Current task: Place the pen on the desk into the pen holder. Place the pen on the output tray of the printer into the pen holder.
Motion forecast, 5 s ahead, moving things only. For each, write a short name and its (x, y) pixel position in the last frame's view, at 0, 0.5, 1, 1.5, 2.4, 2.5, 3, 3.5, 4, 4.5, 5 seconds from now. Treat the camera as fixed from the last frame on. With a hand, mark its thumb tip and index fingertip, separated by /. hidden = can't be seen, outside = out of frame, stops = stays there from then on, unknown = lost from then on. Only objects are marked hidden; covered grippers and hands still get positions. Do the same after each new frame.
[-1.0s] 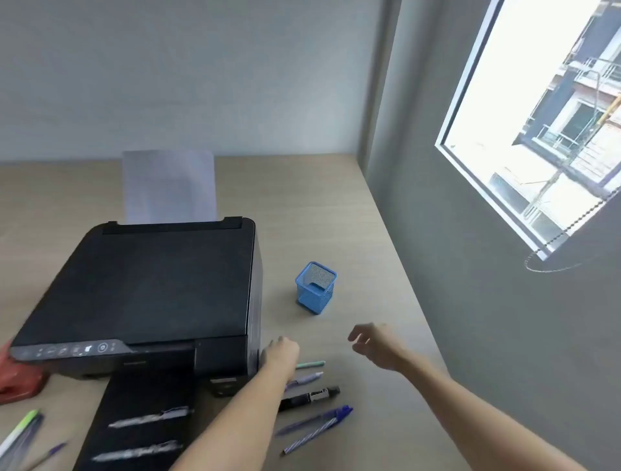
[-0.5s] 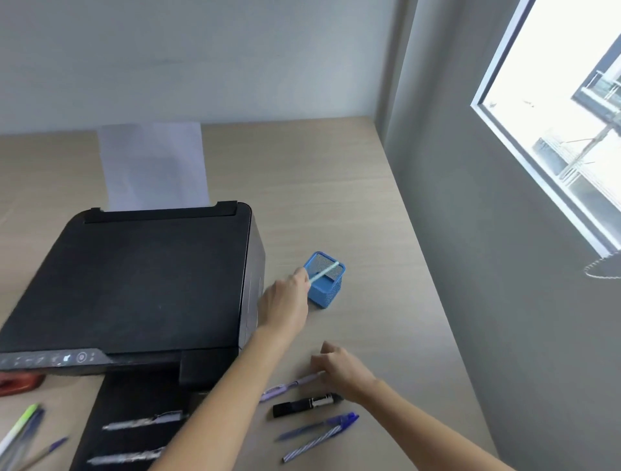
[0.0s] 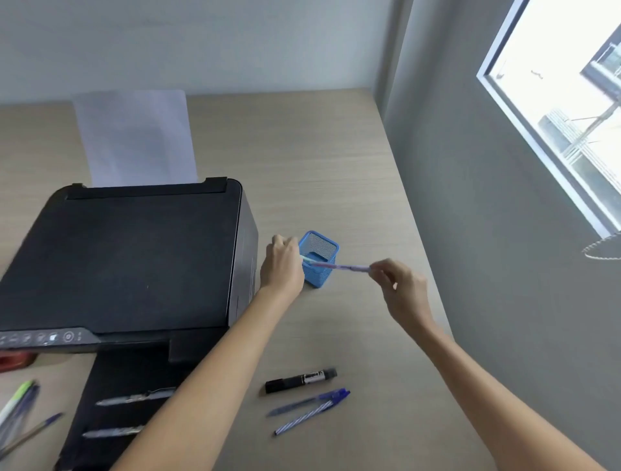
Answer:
mint green pen: (309, 260) (294, 259) (294, 259) hidden hidden hidden hidden hidden hidden hidden hidden
light purple pen: (339, 267) (304, 261) hidden hidden hidden hidden hidden hidden hidden hidden hidden
black marker: (301, 380) (307, 377) (304, 266) (310, 257) (303, 249) stops
pair of blue ballpoint pens: (310, 408) (310, 408) (303, 409) (340, 321) (323, 257) (323, 257) (323, 257) (323, 257) (323, 257) (323, 257) hidden
pale blue pen with orange pattern: (116, 432) (116, 432) (116, 432) (127, 431) (145, 430) (148, 426) (117, 418) (123, 401) (76, 355) (298, 252) hidden
pale blue pen with pink pattern: (137, 397) (137, 397) (137, 397) (137, 397) (137, 397) (137, 397) (125, 402) (120, 410) (134, 427) (320, 250) hidden
left hand: (294, 259)/(293, 246) (294, 385)/(290, 370) (288, 277)/(290, 267) (297, 248)/(296, 249) (122, 441)/(129, 435) (113, 443)/(123, 424) (85, 434)/(84, 436) (88, 414)/(83, 422) (34, 371)/(33, 376) (276, 243)/(283, 244) (207, 288)/(219, 273)
right hand: (376, 273)/(373, 276) (339, 318)/(335, 319) (333, 409)/(334, 399) (366, 332)/(370, 341) (225, 400)/(229, 397) (193, 436)/(198, 431) (176, 427)/(167, 414) (133, 424)/(158, 412) (189, 408)/(185, 426) (330, 243)/(335, 247) (275, 238)/(275, 232)

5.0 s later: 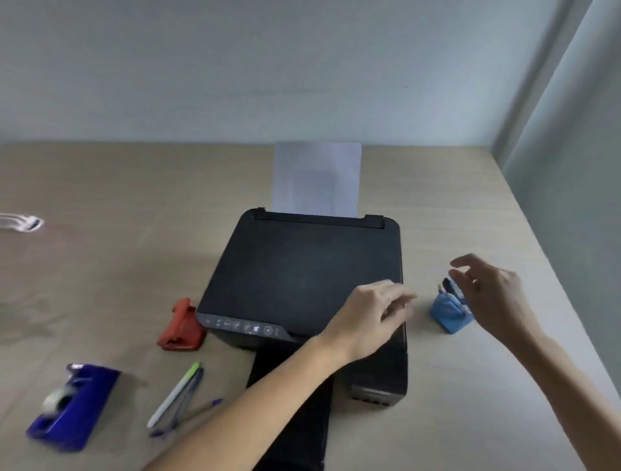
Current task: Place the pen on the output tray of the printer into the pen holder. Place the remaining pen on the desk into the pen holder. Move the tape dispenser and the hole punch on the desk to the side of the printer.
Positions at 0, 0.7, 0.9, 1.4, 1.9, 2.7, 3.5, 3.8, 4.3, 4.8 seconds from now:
white pen with lime green cap: (174, 394) (171, 382) (172, 373) (139, 364) (320, 256) hidden hidden hidden hidden hidden
brown pen with blue cap: (187, 418) (175, 424) (192, 420) (178, 400) (424, 285) (469, 302) hidden hidden hidden hidden
blue mesh pen holder: (452, 309) (452, 309) (452, 309) (452, 309) (452, 309) (451, 306) (446, 296) stops
red hole punch: (182, 327) (182, 327) (182, 327) (182, 327) (182, 327) (182, 327) (182, 327) (182, 327) (182, 327) (161, 327)
left hand: (407, 310)/(413, 298) (148, 397)/(149, 395) (157, 392)/(153, 394) (128, 384)/(109, 401) (294, 266)/(309, 248) (475, 275)/(454, 274) (444, 234)/(433, 246) (316, 254)/(327, 254) (84, 399)/(56, 384) (59, 416)/(50, 415)
right hand: (453, 274)/(451, 269) (186, 401)/(186, 401) (203, 401)/(203, 402) (202, 399)/(204, 400) (462, 310)/(463, 315) (471, 310)/(491, 300) (505, 265)/(490, 257) (361, 246)/(348, 247) (143, 313)/(149, 298) (156, 328)/(154, 324)

